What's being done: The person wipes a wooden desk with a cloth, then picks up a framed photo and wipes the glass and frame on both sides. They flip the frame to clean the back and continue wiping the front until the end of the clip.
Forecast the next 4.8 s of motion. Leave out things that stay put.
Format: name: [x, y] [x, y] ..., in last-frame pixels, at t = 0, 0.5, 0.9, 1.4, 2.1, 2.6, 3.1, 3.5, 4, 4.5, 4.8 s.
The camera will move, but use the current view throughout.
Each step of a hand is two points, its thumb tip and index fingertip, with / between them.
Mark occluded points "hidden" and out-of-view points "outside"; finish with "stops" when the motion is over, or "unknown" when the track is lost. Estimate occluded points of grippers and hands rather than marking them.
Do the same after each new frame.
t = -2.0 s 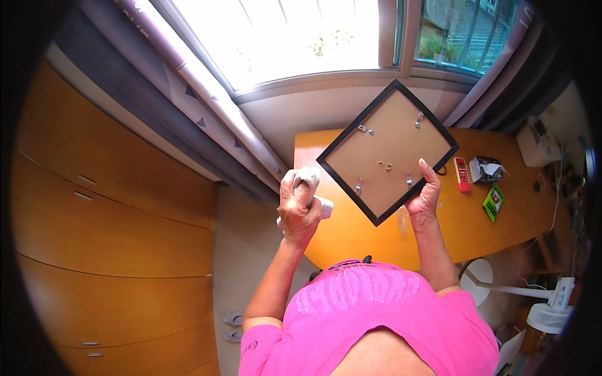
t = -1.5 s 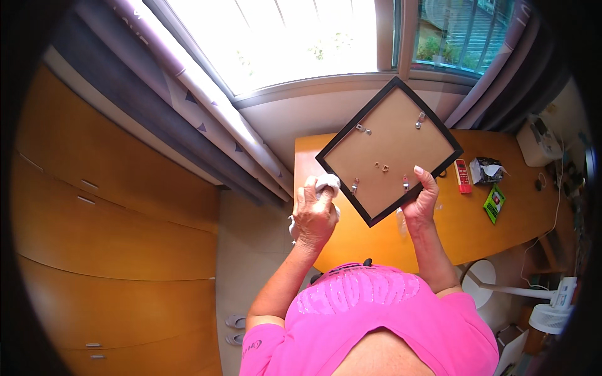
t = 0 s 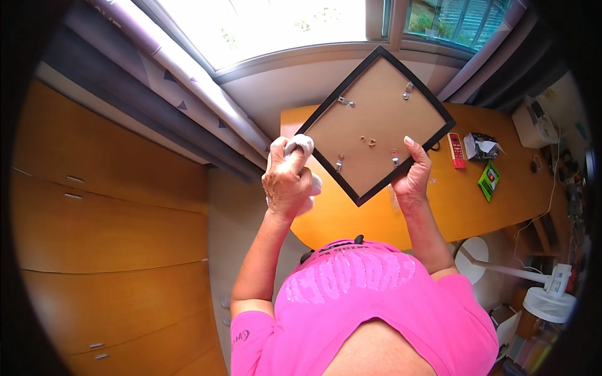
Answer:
wooden picture frame with red group photo: [374, 126] [381, 127] [383, 125] [375, 134] [365, 137] [356, 145] [344, 166] [344, 171] [335, 176] [336, 169] [339, 161]
white cleaning cloth: [301, 169] [340, 194] [350, 207] [318, 208] [316, 207] [305, 199] [290, 210] [296, 213] [300, 208] [307, 191] [291, 196]
left hand: [298, 169]/[308, 146] [337, 201]/[346, 183] [344, 213]/[351, 202] [315, 203]/[320, 182] [313, 205]/[316, 181] [306, 171]/[291, 153] [303, 172]/[304, 139] [308, 175]/[313, 149] [314, 166]/[312, 156] [315, 152]/[304, 139] [285, 163]/[278, 151]
right hand: [408, 139]/[404, 129] [408, 133]/[405, 126] [408, 132]/[407, 124] [410, 130]/[401, 126] [407, 132]/[393, 127] [402, 138]/[383, 133] [380, 150]/[360, 151] [369, 157]/[348, 161] [352, 186]/[345, 157] [361, 168]/[357, 160] [373, 157]/[367, 149]

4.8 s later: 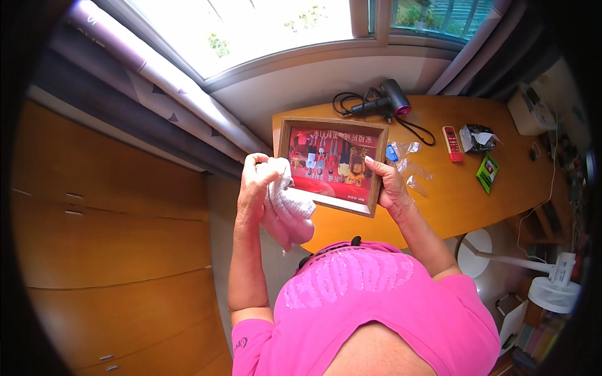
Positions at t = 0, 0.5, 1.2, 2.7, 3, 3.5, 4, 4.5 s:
wooden picture frame with red group photo: [331, 165] [322, 177] [324, 171] [332, 157] [333, 159] [335, 153] [334, 157] [328, 161]
white cleaning cloth: [285, 204] [306, 184] [305, 178] [343, 186] [295, 175] [355, 203] [303, 184] [329, 196]
left hand: [277, 172]/[270, 160] [301, 159]/[291, 148] [301, 159]/[299, 143] [349, 191]/[355, 181] [294, 161]/[293, 152] [358, 201]/[361, 194] [306, 173]/[307, 162] [339, 180]/[339, 167]
right hand: [366, 159]/[360, 152] [345, 180]/[341, 175] [354, 173]/[349, 162] [365, 162]/[360, 155] [370, 165]/[363, 155] [371, 159]/[366, 152] [373, 158]/[366, 148] [366, 164]/[361, 157]

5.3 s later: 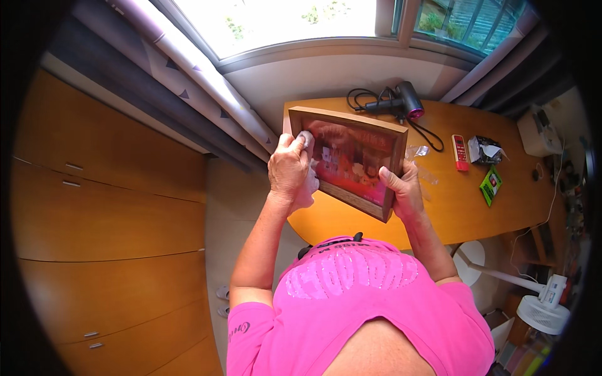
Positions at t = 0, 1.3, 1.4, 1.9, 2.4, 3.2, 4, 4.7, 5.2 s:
wooden picture frame with red group photo: [347, 160] [346, 158] [342, 160] [342, 158] [348, 146] [354, 150] [399, 137] [385, 121] [377, 147]
white cleaning cloth: [306, 174] [313, 164] [318, 165] [362, 173] [366, 193] [311, 179] [322, 194] [350, 217] [350, 217]
left hand: [303, 148]/[305, 139] [300, 138]/[301, 132] [311, 137]/[311, 132] [364, 164]/[368, 148] [364, 186]/[380, 173] [325, 175]/[327, 173] [315, 171]/[323, 161] [383, 162]/[376, 149] [335, 184]/[339, 169]
right hand: [382, 171]/[377, 157] [384, 162]/[377, 154] [376, 169]/[371, 158] [371, 168]/[366, 159] [390, 155]/[377, 145] [404, 152]/[389, 141] [461, 157]/[438, 143] [427, 161]/[401, 140] [402, 160]/[404, 157]

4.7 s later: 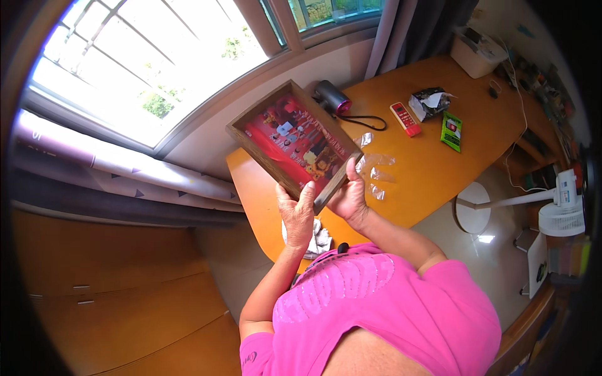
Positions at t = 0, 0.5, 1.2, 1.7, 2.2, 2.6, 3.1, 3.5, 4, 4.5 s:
wooden picture frame with red group photo: [297, 144] [302, 171] [324, 198] [325, 213] [341, 201] [345, 184] [340, 184] [324, 196] [315, 210] [318, 215]
left hand: [310, 184]/[300, 175] [281, 223]/[275, 210] [289, 232]/[290, 225] [290, 234]/[286, 222] [297, 217]/[288, 192] [302, 206]/[298, 200] [298, 207]/[299, 205] [287, 218]/[288, 218] [275, 220]/[278, 222] [268, 228]/[274, 229]
right hand: [357, 157]/[326, 150] [341, 164]/[343, 159] [349, 178]/[346, 167] [349, 210]/[346, 197] [367, 195]/[366, 192] [382, 175]/[374, 167] [373, 170]/[365, 160] [369, 171]/[361, 165] [361, 173]/[351, 176] [385, 154]/[371, 158]

